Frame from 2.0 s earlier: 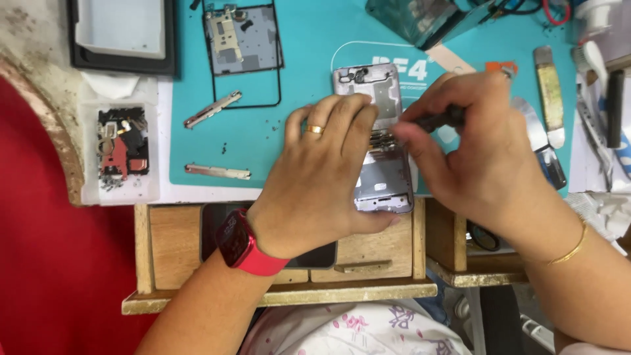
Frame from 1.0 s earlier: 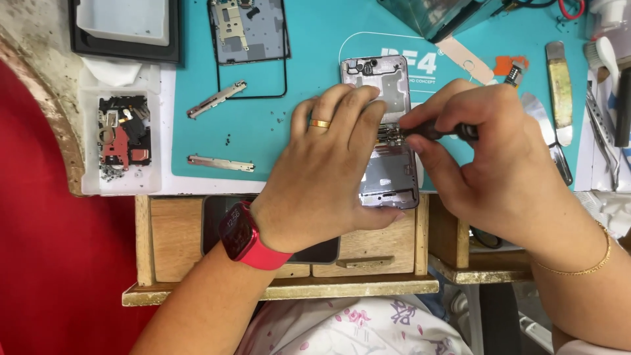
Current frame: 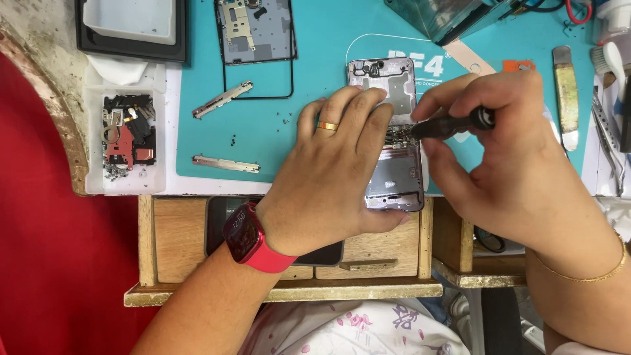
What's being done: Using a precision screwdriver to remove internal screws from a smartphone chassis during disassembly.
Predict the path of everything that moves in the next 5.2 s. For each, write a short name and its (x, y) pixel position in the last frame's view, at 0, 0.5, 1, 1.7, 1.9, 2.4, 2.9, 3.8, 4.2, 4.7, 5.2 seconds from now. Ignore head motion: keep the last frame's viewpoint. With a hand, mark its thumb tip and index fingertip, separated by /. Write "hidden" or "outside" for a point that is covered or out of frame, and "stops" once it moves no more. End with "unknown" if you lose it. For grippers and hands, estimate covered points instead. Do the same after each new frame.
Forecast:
black precision screwdriver: (450, 125) (458, 118) (466, 116) (463, 125) (462, 124) (485, 114) (499, 102) (494, 101) (499, 95) (502, 93) (483, 101)
left hand: (408, 219)/(386, 109) (413, 225)/(397, 122) (400, 177)/(399, 135) (394, 163)/(395, 135) (392, 161)/(393, 141) (387, 160)/(396, 138) (394, 157)/(411, 140) (364, 155)/(417, 136) (365, 149)/(402, 139) (363, 148)/(403, 142) (376, 149)/(397, 139)
right hand: (430, 139)/(471, 111) (429, 134)/(477, 103) (434, 131)/(489, 102) (451, 142)/(488, 114) (451, 143)/(489, 114) (467, 131)/(518, 101) (479, 117)/(540, 84) (473, 114)/(531, 82) (480, 105)/(540, 73) (482, 105)/(544, 71) (461, 116)/(518, 83)

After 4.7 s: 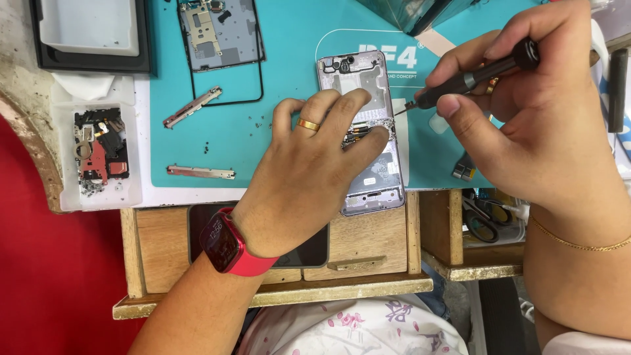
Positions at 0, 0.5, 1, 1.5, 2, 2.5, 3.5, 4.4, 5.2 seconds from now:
lilac flip phone chassis: (361, 133) (362, 132) (361, 132) (361, 132) (357, 135) (357, 135) (361, 139) (376, 159) (373, 160)
black precision screwdriver: (467, 81) (450, 91) (444, 93) (458, 91) (515, 58) (472, 83) (408, 241) (600, 118) (600, 118)
dark wooden-handled blade tool: (616, 94) (616, 94) (616, 94) (616, 94) (616, 94) (616, 94) (616, 94) (622, 98) outside
left hand: (336, 146)/(374, 138) (348, 147)/(368, 135) (350, 149)/(364, 134) (350, 145)/(369, 119) (264, 98)/(274, 60) (240, 99)/(274, 65) (342, 156)/(341, 124) (353, 207)/(370, 133) (346, 206)/(361, 140)
right hand: (448, 95)/(503, 56) (427, 108)/(479, 71) (420, 113)/(468, 78) (431, 109)/(492, 68) (487, 69)/(547, 35) (446, 94)/(517, 64) (391, 243)/(362, 205) (621, 135)/outside outside

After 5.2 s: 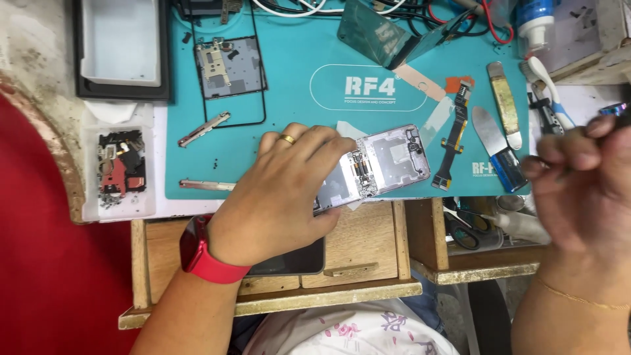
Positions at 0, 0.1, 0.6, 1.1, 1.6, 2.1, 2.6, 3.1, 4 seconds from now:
dark wooden-handled blade tool: (603, 123) (573, 77) (429, 90) (426, 92) (428, 96) (431, 97) stops
left hand: (339, 211)/(350, 152) (336, 212)/(350, 151) (335, 212)/(343, 149) (334, 208)/(341, 159) stops
right hand: (613, 142)/(592, 131) (550, 125)/(528, 136) (374, 131)/(389, 125) (372, 133)/(385, 125) (371, 134)/(390, 128) (370, 133)/(389, 130) (369, 134)/(391, 129) stops

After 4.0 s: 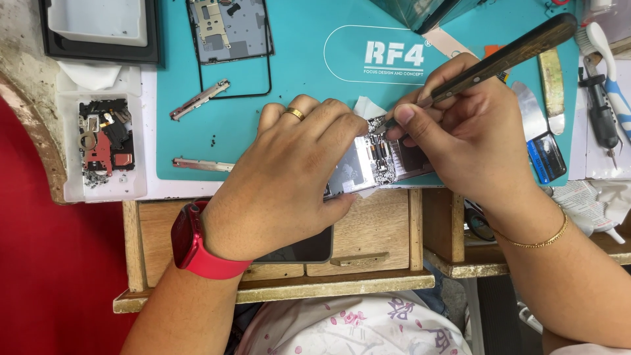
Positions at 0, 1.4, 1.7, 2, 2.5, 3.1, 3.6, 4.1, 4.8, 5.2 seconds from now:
black precision screwdriver: (601, 113) (601, 113) (601, 113) (601, 113) (601, 108) (601, 110) (579, 109) (539, 106) (431, 131) (408, 145)
dark wooden-handled blade tool: (483, 70) (493, 88) (497, 106) (580, 45) (584, 90) stops
left hand: (358, 195)/(360, 141) (351, 195)/(376, 134) (354, 196)/(384, 135) (363, 200)/(377, 143) (362, 198)/(382, 152) (355, 194)/(380, 152) (355, 194)/(380, 153) (354, 196)/(380, 161) stops
right hand: (397, 108)/(426, 101) (401, 125)/(426, 114) (402, 134)/(426, 126) (487, 99)/(509, 74) (611, 132)/(628, 125) (610, 133)/(624, 120) unknown

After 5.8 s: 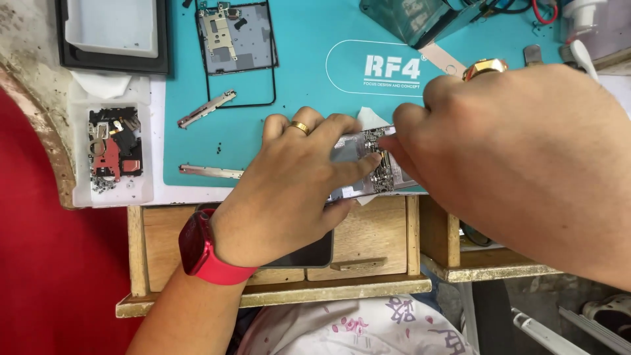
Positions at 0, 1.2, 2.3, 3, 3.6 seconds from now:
left hand: (352, 202)/(374, 167) (395, 154)/(380, 152) (311, 155)/(344, 118) (354, 175)/(358, 166) (347, 177)/(364, 170)
right hand: (433, 143)/(464, 161) (414, 160)/(434, 161) (413, 152)/(425, 152) (408, 153)/(410, 124) (412, 155)/(413, 140)

